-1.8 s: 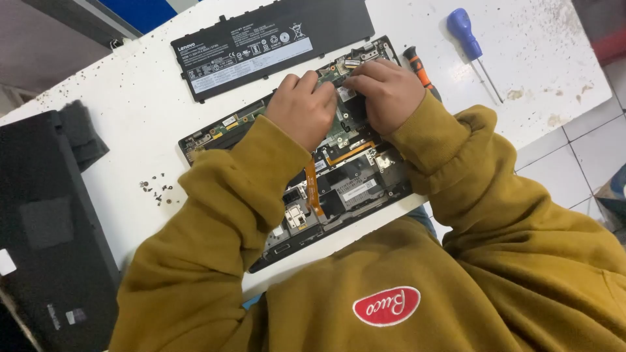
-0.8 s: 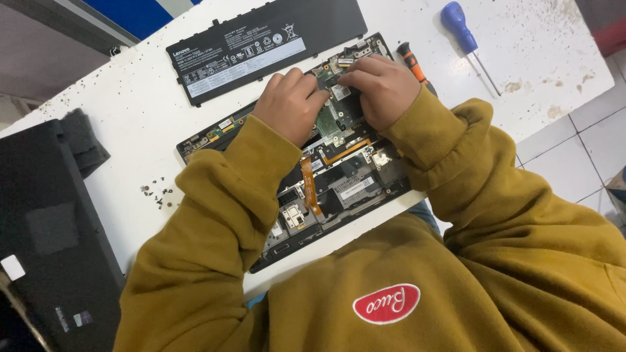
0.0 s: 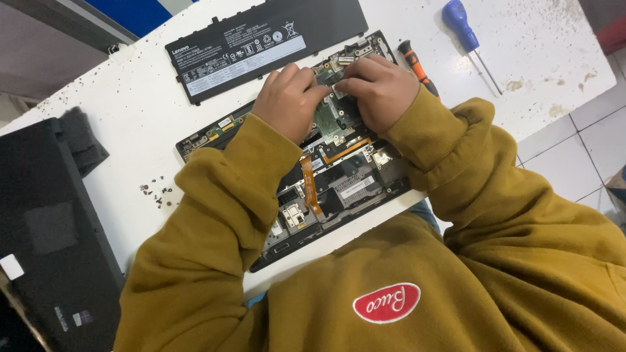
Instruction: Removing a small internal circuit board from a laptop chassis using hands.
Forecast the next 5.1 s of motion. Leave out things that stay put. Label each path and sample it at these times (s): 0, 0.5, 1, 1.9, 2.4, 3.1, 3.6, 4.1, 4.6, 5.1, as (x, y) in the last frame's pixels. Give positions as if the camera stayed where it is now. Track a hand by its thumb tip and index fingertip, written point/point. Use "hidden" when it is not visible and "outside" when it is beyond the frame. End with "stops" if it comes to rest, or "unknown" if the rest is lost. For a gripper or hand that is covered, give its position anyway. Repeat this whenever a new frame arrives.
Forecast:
left hand: (313, 92)/(329, 88) (312, 89)/(328, 88) (310, 87)/(320, 91) (325, 84)/(323, 89) (324, 85)/(319, 86) (326, 87)/(319, 89) (325, 83)/(322, 85) stops
right hand: (366, 81)/(338, 88) (365, 82)/(336, 86) (346, 80)/(334, 87) (367, 82)/(333, 84) (352, 76)/(334, 83) (342, 82)/(340, 81) stops

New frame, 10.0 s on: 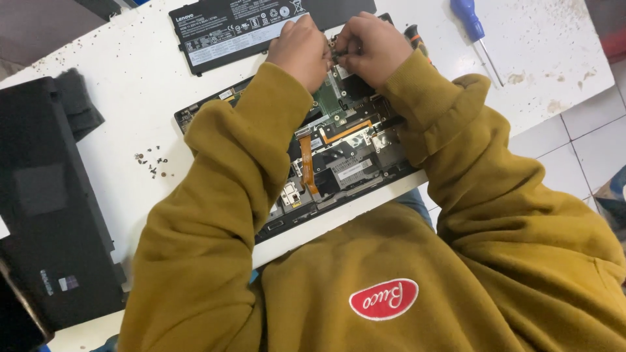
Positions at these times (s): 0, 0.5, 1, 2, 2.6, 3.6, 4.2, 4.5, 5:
right hand: (344, 61)/(343, 52) (345, 61)/(345, 51) (343, 63)/(344, 51) (342, 65)/(343, 52) (343, 64)/(342, 52) (346, 66)/(340, 53) (341, 65)/(339, 49) (340, 52)/(339, 47) (343, 44)/(345, 49)

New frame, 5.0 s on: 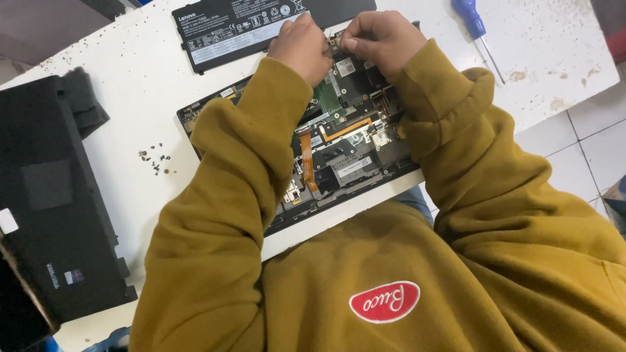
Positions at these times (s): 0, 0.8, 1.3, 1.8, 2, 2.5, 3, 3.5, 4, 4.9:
left hand: (327, 59)/(324, 68) (327, 59)/(323, 65) (329, 59)/(321, 60) (312, 64)/(322, 61) (314, 65)/(322, 58) (313, 64)/(323, 55) (336, 57)/(337, 57) (314, 61)/(322, 63) (316, 63)/(324, 66) (319, 63)/(329, 69)
right hand: (343, 42)/(345, 47) (346, 45)/(347, 50) (344, 45)/(346, 49) (344, 49)/(347, 48) (344, 51)/(347, 48) (345, 52)/(347, 48) (348, 59)/(346, 43) (353, 46)/(351, 38) stops

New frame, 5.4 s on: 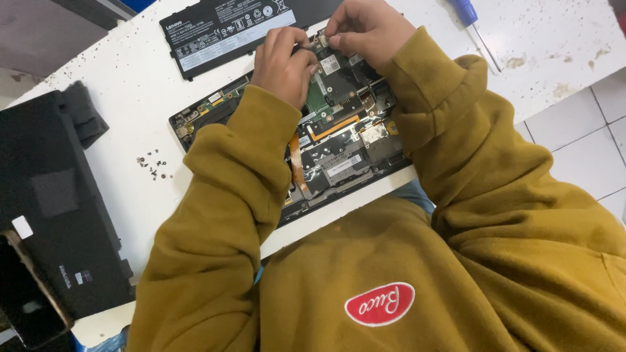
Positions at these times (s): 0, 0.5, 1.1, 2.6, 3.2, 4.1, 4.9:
thin black antenna cable: (315, 46) (317, 47) (318, 55) stops
left hand: (310, 64)/(311, 69) (312, 64)/(311, 68) (313, 64)/(313, 64) (293, 78)/(309, 70) (290, 75)/(310, 71) (315, 81)/(315, 71) (300, 73)/(313, 72)
right hand: (331, 41)/(330, 35) (332, 42)/(329, 36) (339, 61)/(324, 66) (345, 65)/(320, 66) (361, 69)/(326, 66) (359, 70)/(327, 67) (364, 74)/(330, 69)

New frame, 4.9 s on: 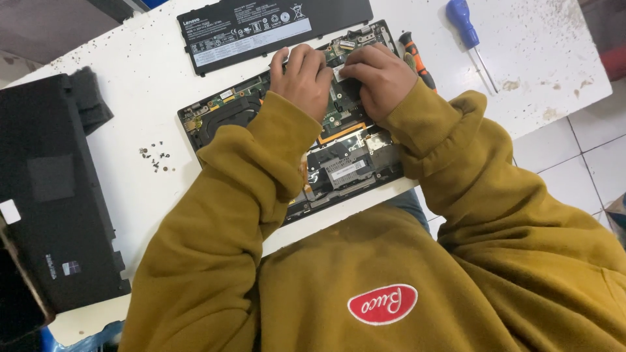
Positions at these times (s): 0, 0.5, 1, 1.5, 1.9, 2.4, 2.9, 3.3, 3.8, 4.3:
left hand: (314, 75)/(326, 76) (309, 77)/(324, 79) (315, 78)/(325, 77) (325, 82)/(326, 85) (321, 90)/(326, 83) (317, 82)/(328, 75) (306, 80)/(324, 71) (303, 79)/(321, 71) (343, 80)/(327, 68) (343, 81)/(323, 71)
right hand: (375, 82)/(343, 74) (375, 81)/(343, 75) (375, 82)/(343, 75) (375, 83)/(342, 74) (378, 74)/(346, 58) (382, 72)/(350, 57) (378, 68)/(351, 58) (378, 69)/(350, 61) (368, 65)/(351, 60) (363, 68)/(348, 64)

